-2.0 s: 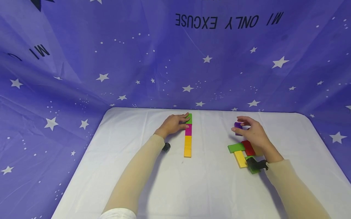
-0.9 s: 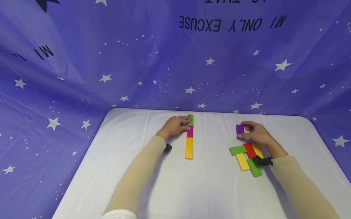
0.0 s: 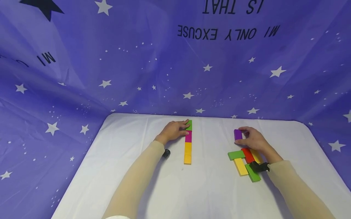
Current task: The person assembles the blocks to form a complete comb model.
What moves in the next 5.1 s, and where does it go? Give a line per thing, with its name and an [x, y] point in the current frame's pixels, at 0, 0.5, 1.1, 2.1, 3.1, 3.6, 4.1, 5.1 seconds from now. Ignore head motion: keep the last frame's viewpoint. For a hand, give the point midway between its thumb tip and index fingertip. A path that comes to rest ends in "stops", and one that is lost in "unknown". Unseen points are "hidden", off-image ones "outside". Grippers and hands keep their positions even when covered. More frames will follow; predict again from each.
purple block: [238, 136] [239, 135] [231, 139] [209, 155] [193, 168] [188, 172] stops
right hand: [238, 136] [238, 135] [230, 139] [208, 157] [191, 169] [185, 174] [185, 175] [188, 176]

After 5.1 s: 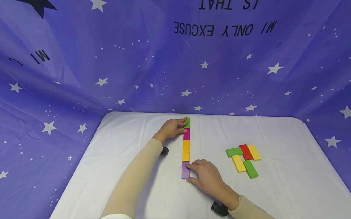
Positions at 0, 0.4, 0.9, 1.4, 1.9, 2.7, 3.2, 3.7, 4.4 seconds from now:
green block: [234, 151] [234, 151] [234, 151] [234, 151] [234, 151] [229, 150] [226, 148] stops
right hand: [186, 174] [186, 173] [189, 168] [214, 153] [232, 151] [228, 154] [227, 149] [225, 146] [224, 148]

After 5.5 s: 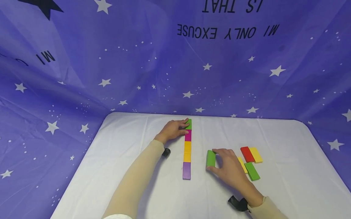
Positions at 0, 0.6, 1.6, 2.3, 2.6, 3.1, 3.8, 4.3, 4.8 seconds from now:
green block: [211, 159] [201, 168] [190, 184] [188, 190] [188, 191] [187, 192] [187, 191] stops
right hand: [210, 160] [200, 169] [188, 186] [186, 192] [186, 196] [187, 196] [187, 196] [187, 194] [187, 193]

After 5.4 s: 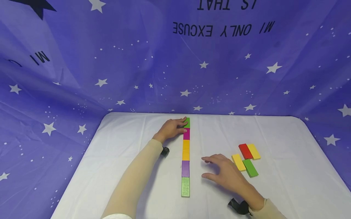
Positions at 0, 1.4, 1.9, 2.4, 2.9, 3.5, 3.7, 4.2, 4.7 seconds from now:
red block: [245, 151] [245, 151] [243, 148] [236, 143] [237, 142] [236, 142] [236, 142] [235, 140] [230, 133]
right hand: [201, 169] [245, 151] [243, 149] [236, 143] [239, 142] [237, 144] [236, 144] [235, 140] [230, 134]

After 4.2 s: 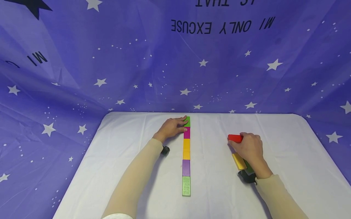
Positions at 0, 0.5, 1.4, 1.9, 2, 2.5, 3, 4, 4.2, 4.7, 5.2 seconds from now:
red block: [236, 139] [231, 132] [216, 122] [207, 121] [206, 121] [200, 119] [198, 118] stops
right hand: [236, 139] [231, 132] [215, 122] [206, 121] [205, 121] [200, 119] [196, 118] [199, 117] [199, 117] [204, 116] [213, 117]

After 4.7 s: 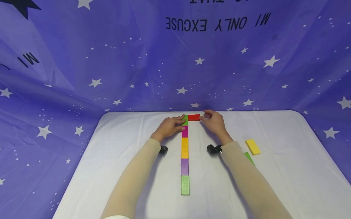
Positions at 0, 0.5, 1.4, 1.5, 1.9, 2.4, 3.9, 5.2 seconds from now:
yellow block: [253, 147] [253, 147] [253, 147] [253, 147] [253, 147] [253, 146] [251, 140] [244, 132]
right hand: [202, 114] [211, 116] [246, 131] [248, 134] [252, 143] [253, 147] [253, 137] [244, 132]

